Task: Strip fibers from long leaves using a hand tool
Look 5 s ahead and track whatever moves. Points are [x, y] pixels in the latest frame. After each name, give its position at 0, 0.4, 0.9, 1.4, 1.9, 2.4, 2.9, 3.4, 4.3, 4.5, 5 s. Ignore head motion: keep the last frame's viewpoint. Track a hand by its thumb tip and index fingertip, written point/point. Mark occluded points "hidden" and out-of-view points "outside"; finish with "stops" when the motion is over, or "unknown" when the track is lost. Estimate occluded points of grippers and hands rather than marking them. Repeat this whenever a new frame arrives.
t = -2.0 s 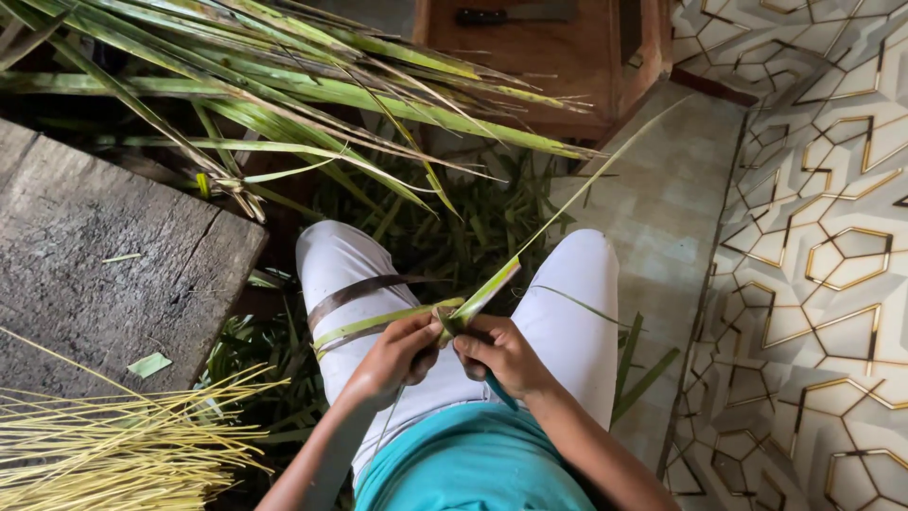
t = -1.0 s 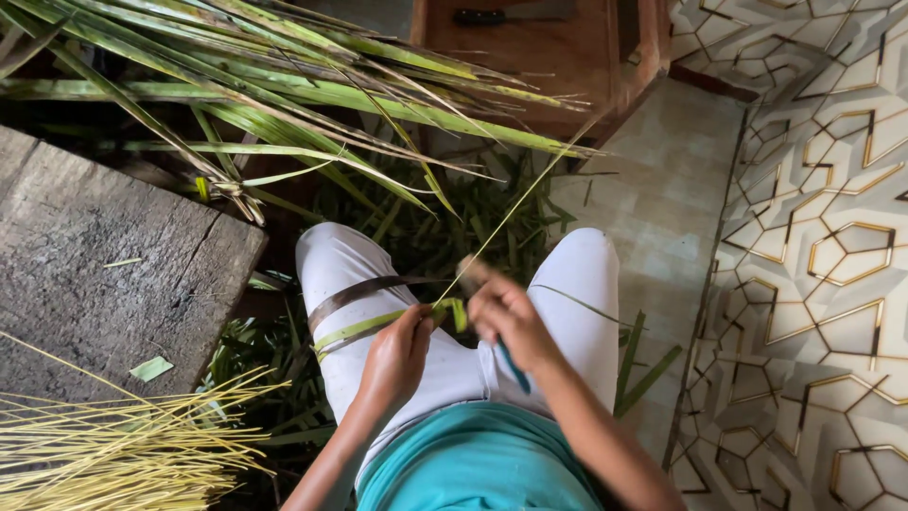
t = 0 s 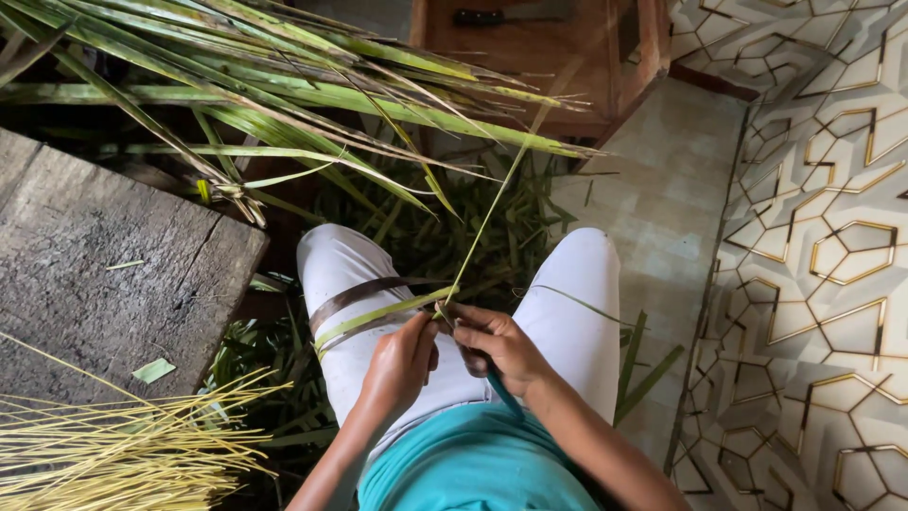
blue-handled knife: [480, 359] [508, 319] [483, 363] [519, 314] [508, 341] [481, 367] [518, 320] [516, 311] [472, 357] [478, 357] [485, 353]
long green palm leaf with thin midrib: [461, 273] [469, 270] [463, 278] [469, 273] [472, 276] [464, 274] [471, 273] [486, 269] [501, 280] [493, 273] [470, 275]
left hand: [431, 327]/[439, 342] [430, 346]/[438, 349] [427, 324]/[441, 338] [429, 345]/[437, 352] [436, 349]/[444, 352] [425, 358]/[427, 319] [425, 364]/[428, 324] [423, 359]/[456, 360] [439, 329]/[442, 349] [439, 326]/[444, 348] [435, 345]/[439, 333]
right hand: [456, 331]/[444, 303] [489, 268]/[478, 243] [460, 334]/[450, 318] [508, 265]/[491, 241] [489, 296]/[472, 267] [456, 348]/[438, 310] [502, 272]/[487, 245] [512, 275]/[488, 249] [449, 341]/[456, 355] [457, 336]/[461, 348] [463, 322]/[455, 318]

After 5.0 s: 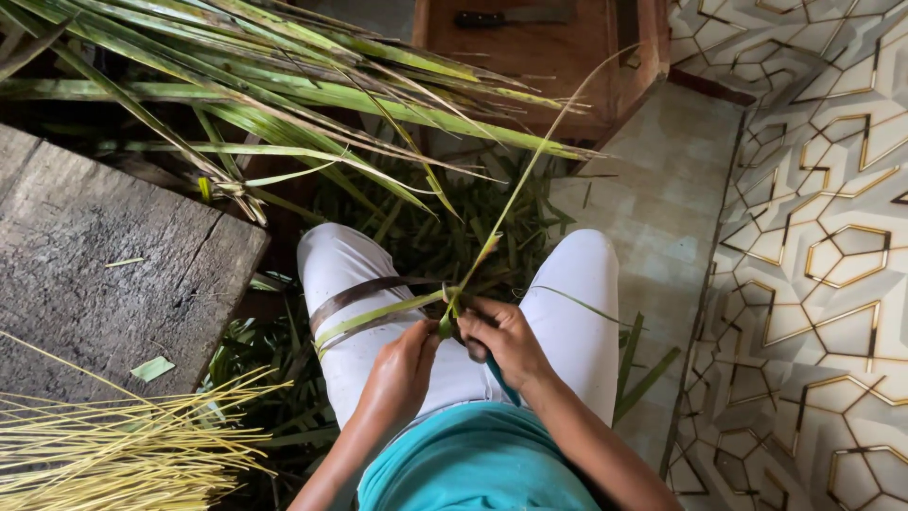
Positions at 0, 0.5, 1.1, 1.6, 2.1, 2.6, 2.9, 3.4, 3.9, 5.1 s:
blue-handled knife: [485, 352] [515, 291] [491, 366] [518, 329] [479, 361] [511, 303] [475, 359] [505, 323] [499, 341] [482, 350]
left hand: [435, 344]/[439, 332] [429, 343]/[423, 337] [434, 334]/[439, 322] [434, 361]/[453, 359] [440, 334]/[449, 345] [433, 342]/[435, 363] [431, 329]/[437, 349] [431, 348]/[435, 371] [423, 345]/[427, 370] [424, 353]/[429, 332]
right hand: [463, 321]/[455, 317] [509, 264]/[499, 238] [476, 347]/[468, 309] [509, 290]/[490, 258] [465, 350]/[448, 330] [500, 275]/[487, 245] [461, 349]/[445, 324] [492, 293]/[476, 261] [480, 307]/[459, 279] [468, 332]/[452, 309]

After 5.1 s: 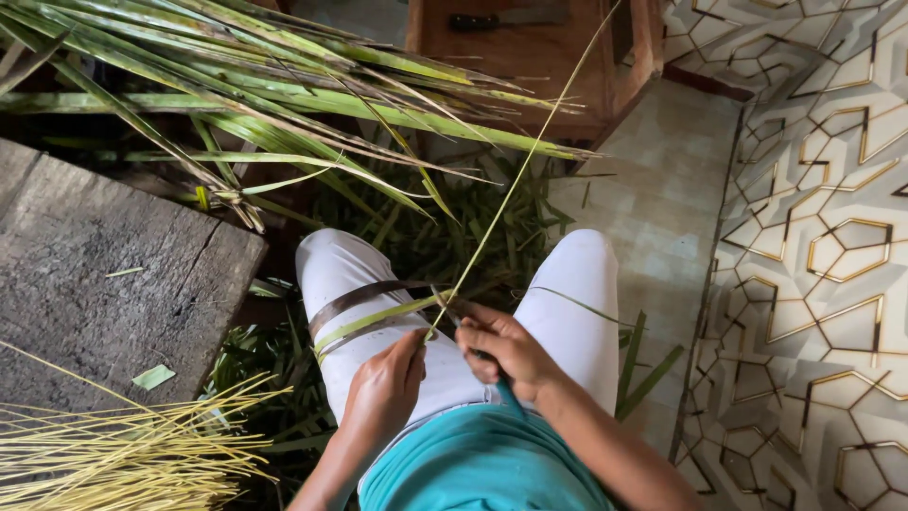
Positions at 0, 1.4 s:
left hand: [422, 357]/[427, 336] [425, 331]/[431, 355]
right hand: [465, 335]/[449, 312] [455, 352]/[439, 339]

